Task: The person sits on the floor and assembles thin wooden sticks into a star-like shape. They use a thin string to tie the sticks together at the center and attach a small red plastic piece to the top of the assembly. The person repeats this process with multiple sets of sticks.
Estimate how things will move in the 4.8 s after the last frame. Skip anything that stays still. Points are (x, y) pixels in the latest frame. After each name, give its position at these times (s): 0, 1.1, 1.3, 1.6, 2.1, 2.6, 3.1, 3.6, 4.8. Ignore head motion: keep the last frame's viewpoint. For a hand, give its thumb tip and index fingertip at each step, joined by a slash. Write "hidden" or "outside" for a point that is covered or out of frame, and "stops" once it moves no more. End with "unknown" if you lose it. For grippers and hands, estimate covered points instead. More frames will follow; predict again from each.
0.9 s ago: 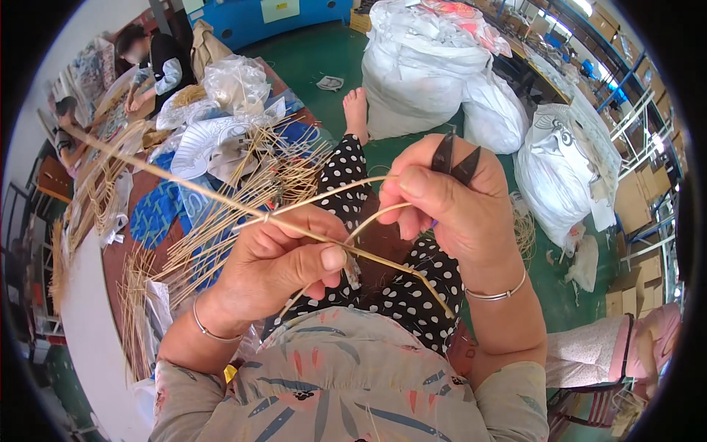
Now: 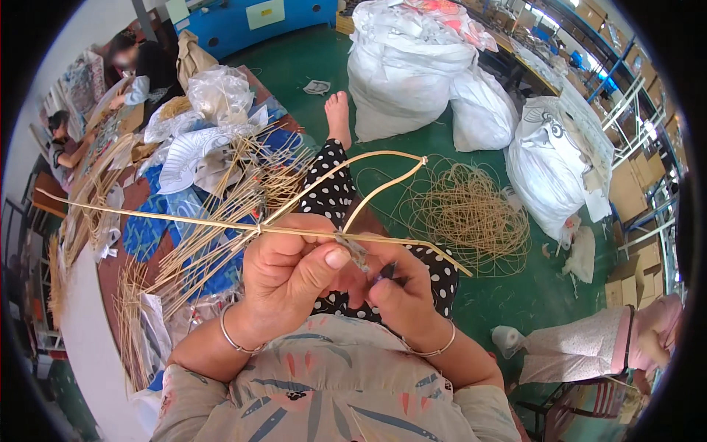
bent bamboo stick frame: (304, 232) (232, 239) (233, 266) (256, 304) (301, 367) (293, 342) (296, 319) (313, 322) (324, 219)
small black thread snips: (387, 275) hidden hidden (423, 387) (411, 311) (416, 357) (484, 236) (393, 286) (386, 318)
thin white string: hidden hidden hidden hidden (357, 348) (353, 362) (351, 375) (375, 386) (345, 391)
left hand: (336, 258)/(342, 246) (254, 242)/(272, 245) (275, 296)/(281, 292) (304, 413)/(323, 399) (316, 389)/(336, 373) (339, 324)/(328, 306) (336, 344)/(348, 322) (355, 334)/(361, 315) (268, 226)/(267, 207)
right hand: (371, 279)/(357, 247) (285, 266)/(280, 251) (288, 252)/(283, 236) (398, 434)/(332, 426) (344, 317)/(342, 287) (340, 339)/(338, 321) (448, 296)/(427, 234) (353, 319)/(354, 309) (360, 314)/(354, 314)

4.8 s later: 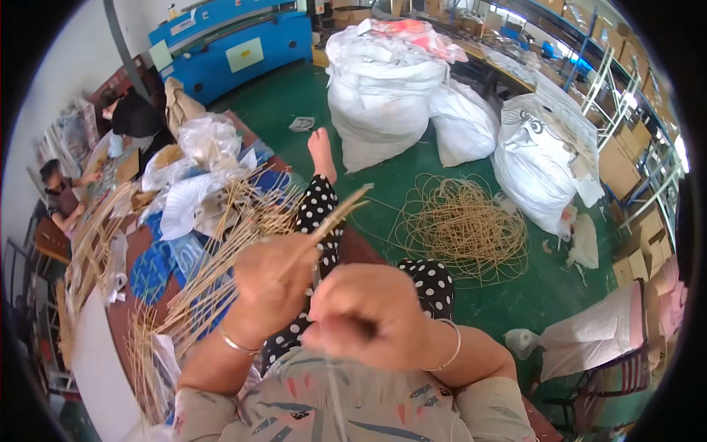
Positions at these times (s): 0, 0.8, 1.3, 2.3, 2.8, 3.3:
bent bamboo stick frame: (304, 250) (315, 281) (313, 381) (288, 298) (305, 294) (301, 278)
small black thread snips: (359, 327) (369, 269) (372, 275) (377, 287) (361, 280) (411, 250)
thin white string: (336, 398) (352, 355) (403, 376) (323, 355) (341, 366) hidden
left hand: (256, 261)/(254, 246) (328, 275)/(334, 267) (340, 346)/(327, 338) (319, 286)/(317, 265) (327, 285)/(333, 254) (322, 283)/(333, 281)
right hand: (334, 325)/(332, 327) (338, 269)/(343, 268) (374, 431)/(372, 409) (349, 307)/(361, 271) (334, 287)/(348, 259) (372, 250)/(388, 227)

